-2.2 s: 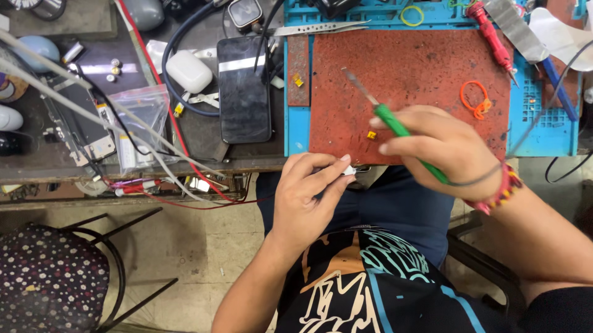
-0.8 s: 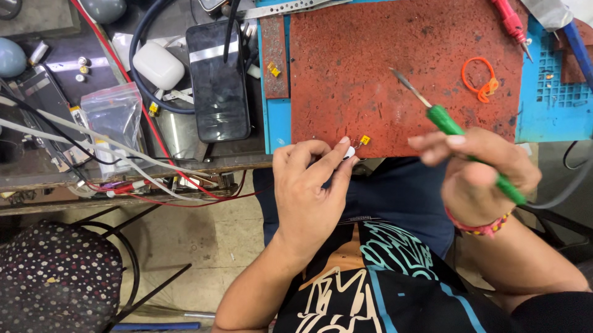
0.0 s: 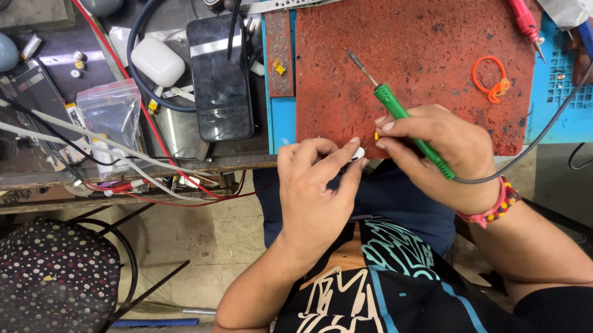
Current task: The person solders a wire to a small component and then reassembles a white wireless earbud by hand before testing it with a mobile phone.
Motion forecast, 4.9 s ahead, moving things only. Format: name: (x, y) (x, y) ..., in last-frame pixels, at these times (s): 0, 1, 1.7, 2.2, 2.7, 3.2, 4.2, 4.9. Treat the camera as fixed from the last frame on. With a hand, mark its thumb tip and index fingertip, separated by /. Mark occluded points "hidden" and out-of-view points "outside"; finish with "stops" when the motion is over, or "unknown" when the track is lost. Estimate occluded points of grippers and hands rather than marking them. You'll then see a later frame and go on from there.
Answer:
green soldering iron: (397, 109) (451, 114) (455, 172) (442, 176) (438, 177) (437, 178) (445, 176) (411, 139)
right hand: (383, 140)/(390, 125) (455, 150)/(450, 126) (448, 176)/(469, 172) (431, 182)/(451, 179) (432, 183)/(443, 181) (431, 187)/(443, 182) (438, 184)/(452, 184) (401, 159)/(394, 153)

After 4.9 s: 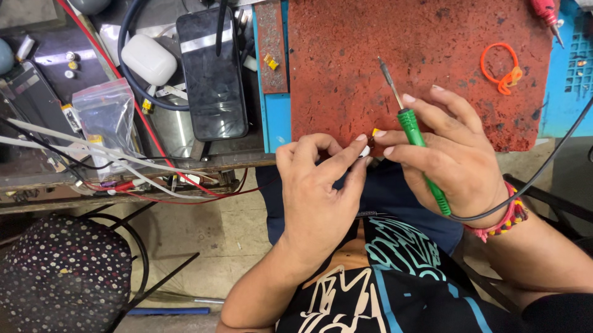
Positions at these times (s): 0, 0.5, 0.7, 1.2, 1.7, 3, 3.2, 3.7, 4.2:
green soldering iron: (413, 133) (418, 122) (403, 118) (406, 106) (404, 96) (403, 102) (403, 104) (410, 108) (414, 107)
white wireless earbud: (365, 152) (364, 151) (362, 151) (361, 142) (361, 138) (354, 137) (354, 137) (356, 143) (359, 144)
left hand: (364, 161)/(365, 138) (362, 160)/(363, 137) (361, 161)/(362, 137) (364, 154)/(363, 130) (363, 150)/(362, 125) (356, 151)/(354, 123) (356, 150)/(353, 123) (360, 156)/(357, 129) (360, 155)/(359, 129)
right hand: (403, 154)/(394, 148) (394, 145)/(395, 140) (384, 142)/(387, 134) (385, 130)/(390, 126) (384, 124)/(388, 116) (370, 137)/(390, 123) (369, 139)/(393, 125) (374, 140)/(400, 131) (373, 141)/(401, 132)

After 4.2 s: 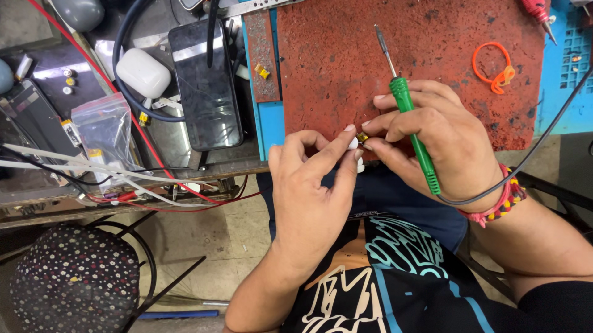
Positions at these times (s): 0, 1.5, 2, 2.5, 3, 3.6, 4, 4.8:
green soldering iron: (406, 105) (440, 176) (439, 177) (440, 177) (451, 173) hidden hidden hidden
white wireless earbud: (353, 144) (353, 144) (353, 144) (353, 144) (354, 142) (355, 139) (352, 135) (353, 163)
small yellow battery: (362, 137) (361, 136) (361, 136) (361, 137) (362, 135) (364, 131) (361, 126) (367, 162)
left hand: (355, 156)/(353, 129) (355, 155)/(354, 129) (355, 154)/(354, 130) (355, 155)/(354, 129) (357, 152)/(355, 129) (357, 150)/(355, 125) (356, 145)/(352, 119) (357, 179)/(354, 149)
right hand: (367, 141)/(393, 131) (420, 177)/(434, 173) (418, 176)/(430, 173) (421, 178)/(429, 176) (430, 176)/(442, 173) (576, 113)/outside (551, 31)/(574, 6) (544, 6)/outside

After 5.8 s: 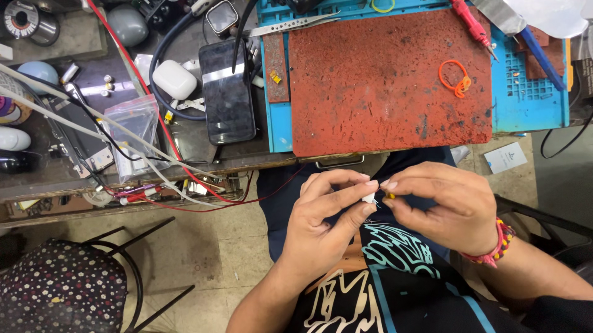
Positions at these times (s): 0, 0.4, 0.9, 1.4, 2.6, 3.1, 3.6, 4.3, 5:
white wireless earbud: (370, 198) (374, 203) (379, 212) (381, 201) (382, 200) (385, 198) (380, 199) (375, 195) (370, 195)
small yellow battery: (391, 195) (394, 200) (397, 204) (398, 201) (388, 196) (387, 195) (378, 192) (368, 192) hidden
left hand: (373, 210)/(374, 186) (381, 223)/(381, 187) (385, 225)/(392, 201) (378, 215)/(382, 182) (373, 205)/(378, 187) (377, 207)/(380, 191) (371, 202)/(373, 186) (361, 198)/(364, 183) (359, 198)/(359, 186)
right hand: (389, 197)/(393, 183) (390, 202)/(398, 190) (396, 209)/(406, 192) (396, 209)/(404, 192) (398, 200)/(394, 185) (400, 200)/(395, 188) (387, 196)/(386, 183) (379, 205)/(389, 187) (371, 202)/(378, 186)

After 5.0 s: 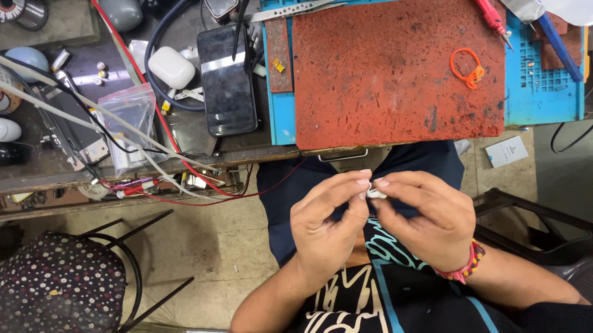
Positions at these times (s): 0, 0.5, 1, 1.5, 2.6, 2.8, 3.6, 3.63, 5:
white wireless earbud: (374, 191) (374, 188) (373, 190) (377, 199) (381, 198) (379, 198) (388, 207) (388, 207) (380, 200)
left hand: (363, 195)/(364, 183) (363, 196)/(363, 185) (364, 199)/(362, 191) (371, 211)/(362, 198) (375, 210)/(362, 201) (374, 206)/(361, 199) (376, 217)/(368, 212) (376, 217)/(368, 212) (363, 213)/(356, 194)
right hand: (375, 199)/(383, 183) (379, 191)/(388, 179) (375, 197)/(382, 184) (384, 202)/(391, 189) (395, 209)/(395, 195) (392, 209)/(393, 194) (402, 215)/(398, 202) (403, 215)/(398, 202) (393, 207)/(395, 200)

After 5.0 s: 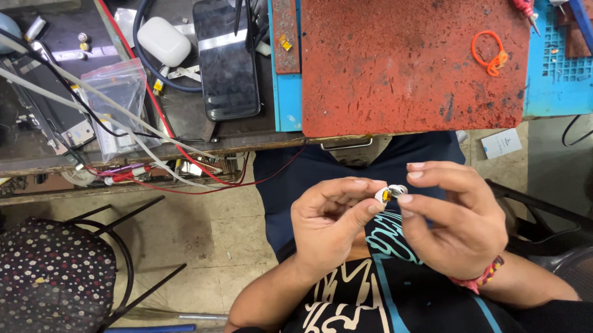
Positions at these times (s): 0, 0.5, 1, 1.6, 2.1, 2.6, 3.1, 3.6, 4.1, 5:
white wireless earbud: (390, 193) (388, 190) (383, 191) (388, 190) (390, 206) (393, 205) (390, 201) (388, 196) (386, 199) (393, 216)
left hand: (370, 207)/(363, 186) (372, 206)/(368, 186) (374, 201)/(360, 180) (382, 205)/(368, 189) (388, 221)/(375, 210) (385, 218)/(375, 209) (385, 216)/(376, 209) (387, 212)/(376, 202) (386, 214)/(373, 203) (387, 232)/(380, 221)
right hand: (403, 202)/(407, 194) (392, 197)/(391, 193) (395, 206)/(407, 181) (398, 200)/(408, 191) (406, 215)/(411, 205) (411, 215)/(419, 206) (406, 211)/(411, 204) (404, 204)/(411, 197) (404, 208)/(408, 199) (414, 225)/(423, 214)

